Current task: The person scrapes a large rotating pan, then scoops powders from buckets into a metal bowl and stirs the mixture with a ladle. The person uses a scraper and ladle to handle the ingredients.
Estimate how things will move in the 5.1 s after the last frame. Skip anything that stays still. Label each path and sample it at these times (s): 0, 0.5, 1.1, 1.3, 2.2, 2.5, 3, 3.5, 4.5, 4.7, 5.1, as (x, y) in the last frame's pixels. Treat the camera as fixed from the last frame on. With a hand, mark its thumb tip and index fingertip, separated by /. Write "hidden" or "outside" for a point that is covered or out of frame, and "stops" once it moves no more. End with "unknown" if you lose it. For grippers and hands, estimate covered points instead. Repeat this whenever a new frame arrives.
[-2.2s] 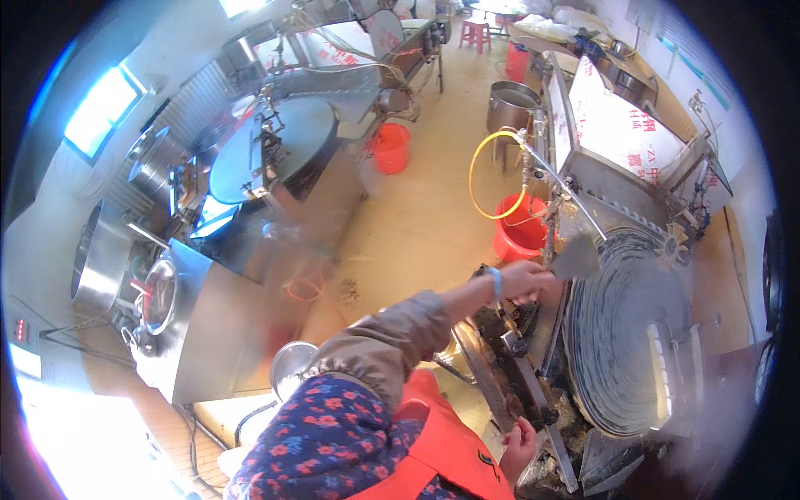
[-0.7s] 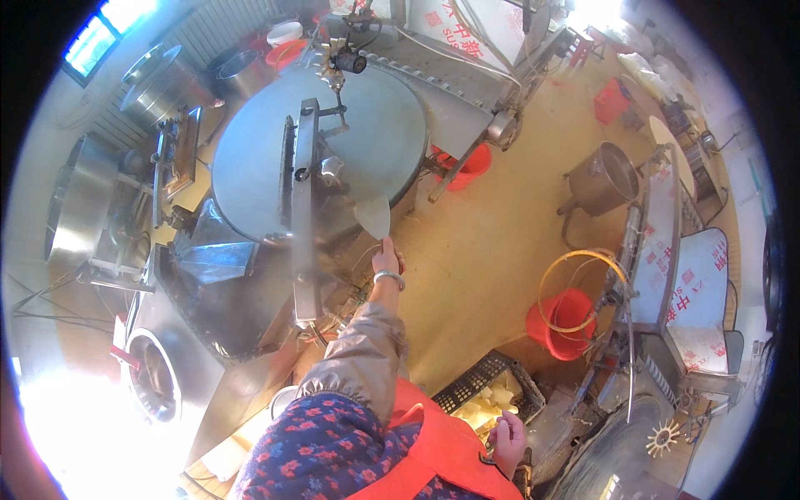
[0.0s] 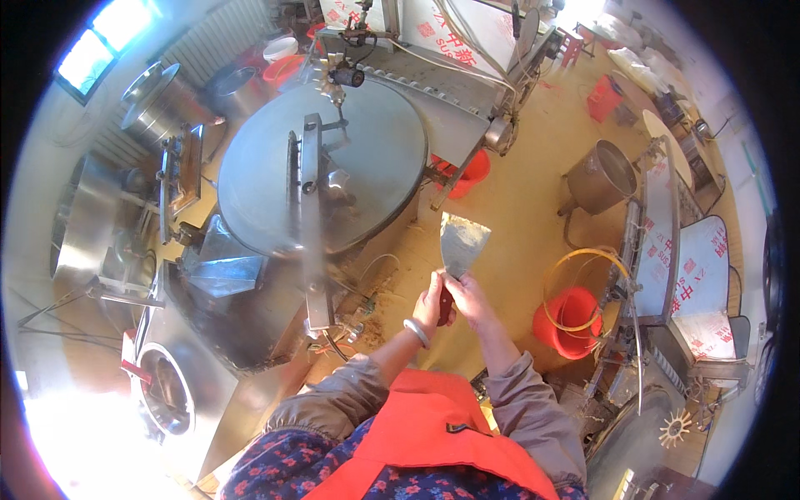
metal scraper with red handle: (458, 260) (401, 187) (400, 234) (403, 200) (387, 218) (400, 242) (570, 444) outside hidden hidden hidden
left hand: (432, 272)/(453, 295) (395, 327)/(402, 333) (410, 316)/(416, 320) (411, 320)/(416, 325) (401, 334)/(404, 337) (398, 338)/(401, 342) (461, 348)/(458, 348) (453, 349)/(448, 355) (439, 322)/(440, 314) (453, 290)/(453, 279) (508, 216)/(503, 214)
right hand: (445, 277)/(441, 277) (417, 203)/(421, 201) (418, 251)/(420, 250) (415, 219)/(412, 228) (396, 232)/(396, 253) (408, 251)/(407, 271) (556, 459)/(561, 455) outside outside (594, 443)/(603, 439) (632, 288)/(634, 286)

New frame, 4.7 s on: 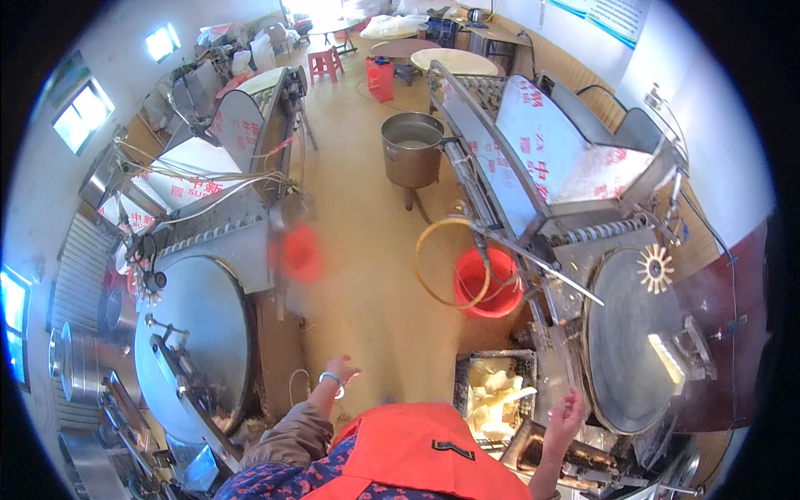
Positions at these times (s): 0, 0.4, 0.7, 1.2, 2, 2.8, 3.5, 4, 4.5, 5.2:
left hand: (354, 368)/(349, 358) (348, 274)/(346, 274) (344, 189)/(342, 191) (337, 118)/(337, 120) (319, 70)/(319, 74) (299, 60)/(299, 63) (278, 66)/(278, 67) (263, 70)/(264, 73) (256, 73)/(257, 75) (240, 85)/(241, 86)
right hand: (566, 402)/(574, 390) (487, 243)/(489, 238) (433, 157)/(434, 156) (415, 120)/(417, 122) (360, 55)/(361, 57) (372, 59)/(374, 59) (304, 42)/(305, 43) (302, 50)/(304, 50) (241, 63)/(241, 64) (195, 99)/(193, 102)

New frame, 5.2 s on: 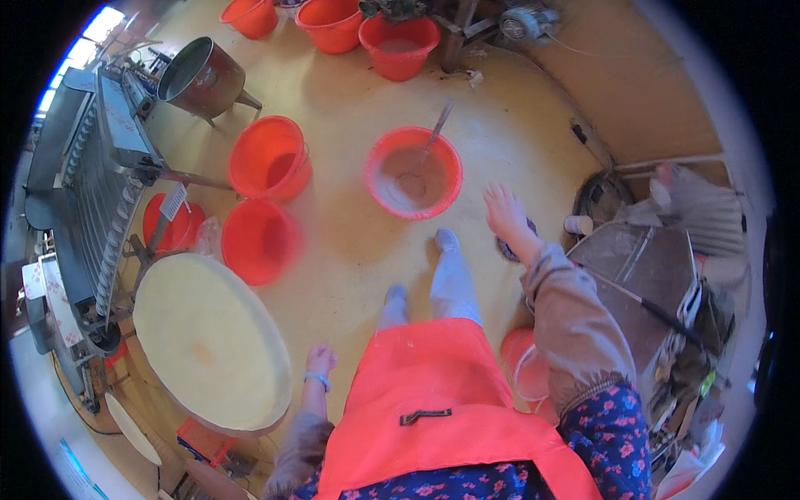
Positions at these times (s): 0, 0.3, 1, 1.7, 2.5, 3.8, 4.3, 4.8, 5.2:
long-handled metal ladle: (431, 141) (427, 146) (447, 218) (453, 222) (448, 229) (491, 467) (496, 488) (506, 486) (511, 473)
metal flour scoop: (667, 404) (667, 404) (667, 404) (667, 404) (667, 404) (667, 404) (658, 413) (599, 430) (525, 395)
left hand: (329, 348)/(328, 345) (347, 375)/(344, 374) (383, 347)/(381, 346) (366, 363)/(364, 361) (339, 335)/(338, 332) (480, 430)/(477, 420) (655, 429)/(649, 421) (591, 449)/(595, 439) (515, 403)/(512, 400)
right hand: (490, 209)/(486, 194) (443, 123)/(437, 112) (479, 240)/(479, 237) (484, 250)/(483, 247) (454, 255)/(455, 257) outside outside outside outside

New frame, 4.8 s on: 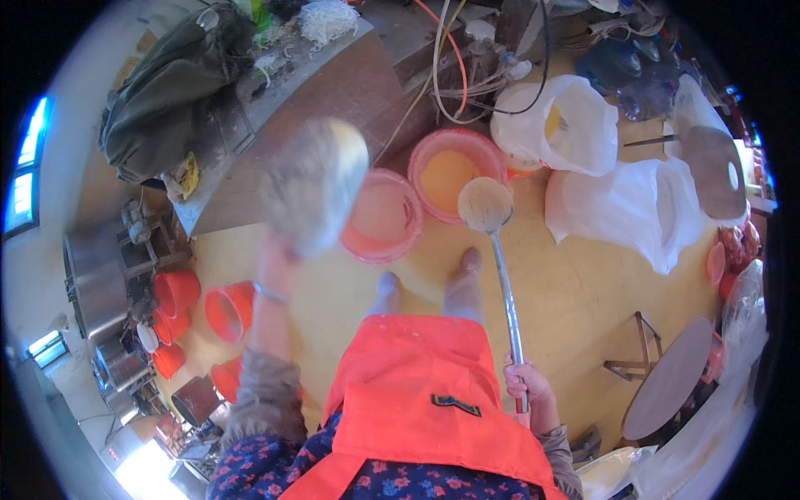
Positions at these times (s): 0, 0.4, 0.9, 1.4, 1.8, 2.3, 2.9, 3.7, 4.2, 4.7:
long-handled metal ladle: (506, 294) (508, 255) (496, 236) (497, 228) (498, 237) (498, 239) (503, 241) (495, 234) (499, 247) (503, 266)
metal flour scoop: (312, 185) (373, 235) (390, 229) (378, 216) (385, 219) (387, 218) (402, 222) (401, 213) (392, 213) (370, 230)
left hand: (291, 233)/(289, 219) (372, 257)/(373, 258) (381, 236)/(383, 238) (375, 230)/(369, 226) (376, 238)/(369, 233) (383, 243)/(381, 239) (395, 256)/(388, 243) (393, 244)/(386, 231) (383, 245)/(374, 233) (361, 265)/(352, 250)
right hand: (510, 369)/(507, 363) (523, 331)/(521, 324) (502, 308)/(503, 305) (501, 299)/(502, 297) (505, 306)/(505, 303) (505, 306)/(505, 301) (514, 305)/(513, 300) (505, 288)/(505, 283) (511, 316)/(510, 309) (519, 350)/(516, 343)

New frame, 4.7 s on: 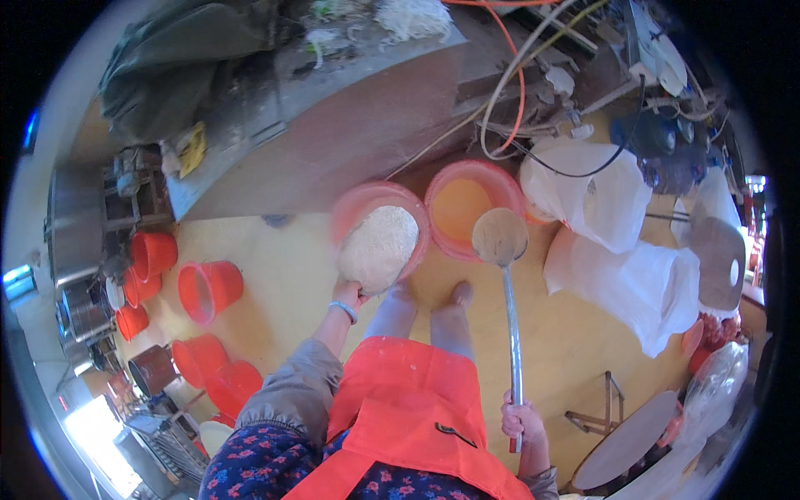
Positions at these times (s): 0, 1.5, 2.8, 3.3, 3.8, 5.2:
long-handled metal ladle: (512, 322) (504, 316) (351, 425) outside outside outside
metal flour scoop: (379, 250) (372, 261) (360, 452) outside outside outside
left hand: (361, 284)/(354, 264) (359, 285)/(356, 273) (388, 464)/(378, 460) outside outside outside
right hand: (511, 408)/(509, 400) (523, 396)/(521, 391) (434, 434)/(429, 431) outside outside outside

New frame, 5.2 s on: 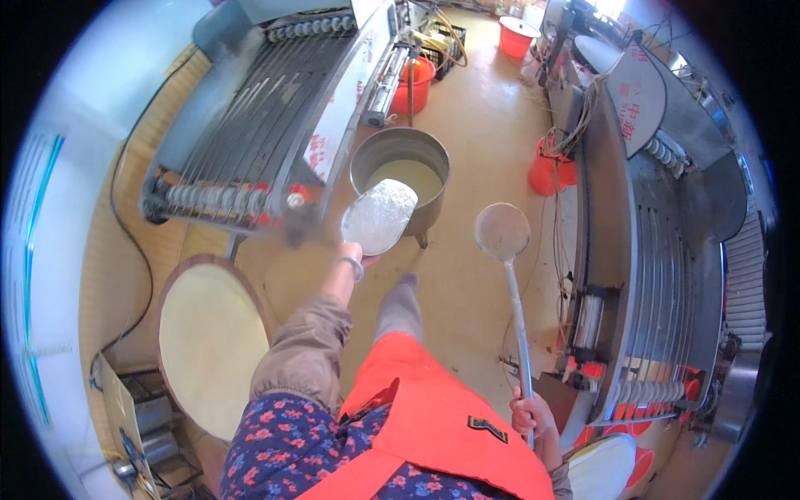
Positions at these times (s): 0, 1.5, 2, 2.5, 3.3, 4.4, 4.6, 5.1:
long-handled metal ladle: (519, 319) (494, 262) (494, 283) (518, 349) outside outside outside outside
metal flour scoop: (379, 217) (382, 190) (385, 174) (427, 175) outside outside outside outside
left hand: (357, 245)/(361, 239) (370, 175)/(367, 175) (381, 167)/(377, 160) (399, 181)/(407, 165) outside outside outside outside
right hand: (519, 405)/(519, 397) (477, 320)/(476, 318) (469, 340)/(469, 339) (467, 436)/(466, 427) outside outside outside outside

